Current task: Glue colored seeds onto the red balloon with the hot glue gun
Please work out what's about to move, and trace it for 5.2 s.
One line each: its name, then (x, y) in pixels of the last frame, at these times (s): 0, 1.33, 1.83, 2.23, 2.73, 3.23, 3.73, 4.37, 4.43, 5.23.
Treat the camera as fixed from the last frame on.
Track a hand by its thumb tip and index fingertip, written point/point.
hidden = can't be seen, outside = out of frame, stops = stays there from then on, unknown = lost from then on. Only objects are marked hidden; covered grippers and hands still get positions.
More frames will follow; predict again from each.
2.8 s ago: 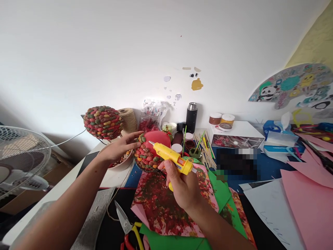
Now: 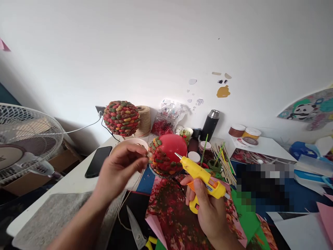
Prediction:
yellow hot glue gun: (202, 176) (177, 197) (173, 201) (171, 204) (186, 188) (199, 172) (195, 172) (197, 173) stops
dark painted seed shell: hidden hidden hidden hidden (150, 166) (185, 179) (183, 178) (182, 176) (180, 177) (182, 183)
right hand: (195, 178)/(183, 188) (170, 200)/(176, 215) (165, 206)/(175, 218) (164, 208)/(173, 219) (180, 193)/(176, 206) (191, 174)/(189, 195) (185, 174)/(180, 182) (185, 173)/(185, 190) (186, 173)/(185, 187) (181, 175)/(181, 185)

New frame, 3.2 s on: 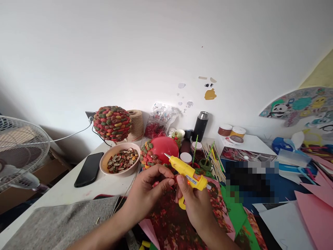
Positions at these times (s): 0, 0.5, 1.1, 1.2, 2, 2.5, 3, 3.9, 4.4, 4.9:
yellow hot glue gun: (187, 172) (184, 172) (186, 173) (186, 173) (186, 174) (185, 175) (191, 171) (187, 163) (187, 170) (184, 175)
dark painted seed shell: (174, 180) (172, 179) (171, 177) (169, 178) (171, 184) (170, 182) (172, 188) (141, 160) hidden hidden
left hand: (175, 179)/(171, 181) (167, 183)/(173, 185) (163, 181)/(169, 185) (163, 184)/(171, 187) (172, 182)/(170, 182) (173, 184)/(169, 179) (175, 190)/(171, 186) (139, 162)/(142, 158) (115, 165)/(117, 168) unknown
right hand: (179, 174)/(179, 195) (173, 175)/(171, 183) (174, 174)/(176, 190) (174, 174)/(175, 188) (170, 176)/(171, 186) (171, 177)/(169, 180) (180, 171)/(174, 178) (179, 164)/(173, 174) (178, 172)/(171, 181) (176, 177)/(171, 189)

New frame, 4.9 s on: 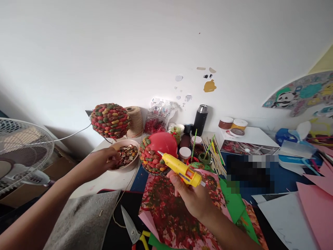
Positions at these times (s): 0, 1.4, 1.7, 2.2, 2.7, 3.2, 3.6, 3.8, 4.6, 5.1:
yellow hot glue gun: (181, 169) (180, 167) (185, 162) (184, 162) (186, 163) (191, 159) (193, 158) (194, 157) (195, 157) (187, 167)
green painted seed shell: hidden (166, 171) (171, 170) (171, 171) (156, 159) (167, 177) (170, 180) (172, 182) (175, 206) (146, 158)
right hand: (171, 172)/(168, 183) (167, 170)/(167, 176) (172, 166)/(171, 170) (173, 164)/(172, 172) (180, 165)/(170, 173) (191, 158)/(174, 173) (194, 156)/(175, 167) (196, 155)/(174, 164) (199, 153)/(176, 163) (185, 169)/(172, 180)

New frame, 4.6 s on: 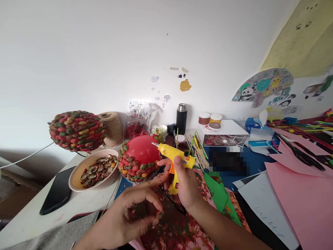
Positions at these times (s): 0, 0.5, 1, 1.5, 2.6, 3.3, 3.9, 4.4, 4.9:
yellow hot glue gun: (175, 157) (167, 169) (161, 180) (159, 179) stops
green painted seed shell: (160, 215) (121, 168) (126, 165) (130, 166) (132, 168) (131, 167) (130, 167) (129, 166) (127, 166)
left hand: (161, 220)/(163, 217) (121, 172)/(117, 165) (125, 169)/(121, 162) (130, 170)/(128, 163) (133, 170)/(132, 164) (132, 170)/(130, 165) (130, 171)/(126, 163) (128, 170)/(125, 163) (126, 169)/(123, 162)
right hand: (177, 153)/(158, 167) (164, 173)/(154, 187) (153, 186)/(155, 201) (151, 185)/(154, 199) (148, 183)/(152, 198) (150, 182)/(152, 197) stops

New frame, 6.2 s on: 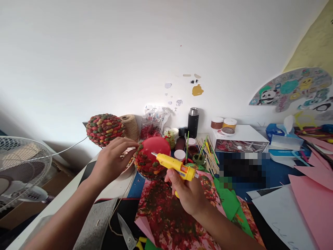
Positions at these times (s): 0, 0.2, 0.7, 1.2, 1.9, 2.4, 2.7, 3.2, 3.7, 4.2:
yellow hot glue gun: (175, 167) (174, 167) (171, 169) (169, 172) (165, 177) (162, 179) (160, 181) (159, 184) (156, 188) (156, 190)
green painted seed shell: (138, 148) (142, 150) (144, 150) (144, 150) (144, 151) stops
left hand: (136, 149)/(140, 148) (140, 151)/(145, 151) (142, 150)/(147, 150) (142, 148)/(147, 149) (143, 151)/(146, 151) (143, 151)/(147, 152) (143, 152)/(146, 152) stops
right hand: (169, 169)/(165, 182) (168, 170)/(165, 183) (164, 171)/(164, 186) (161, 174)/(164, 188) (159, 179)/(167, 193) (157, 182)/(166, 195) (154, 185)/(167, 197) (152, 189)/(161, 198) (149, 193)/(161, 200) (148, 196)/(160, 200)

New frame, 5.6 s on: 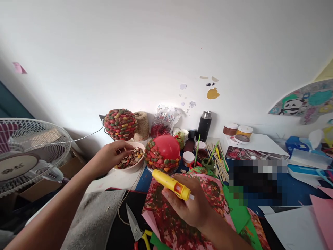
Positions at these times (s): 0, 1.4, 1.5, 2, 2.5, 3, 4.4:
yellow hot glue gun: (171, 183) (178, 173) (180, 172) (180, 171) (181, 169) (178, 171) (188, 164)
red painted seed shell: hidden (144, 169) (153, 172) (167, 177) (170, 179) hidden (175, 196)
left hand: (132, 150)/(133, 150) (142, 169)/(143, 166) (150, 172)/(151, 170) (169, 178)/(166, 177) (168, 179)/(171, 179) (166, 180)/(175, 177) (177, 200)/(179, 196)
right hand: (164, 187)/(175, 200) (169, 177)/(171, 190) (170, 174)/(172, 188) (170, 175)/(174, 186) (172, 178)/(177, 186) (171, 177)/(176, 190) (188, 164)/(172, 172)

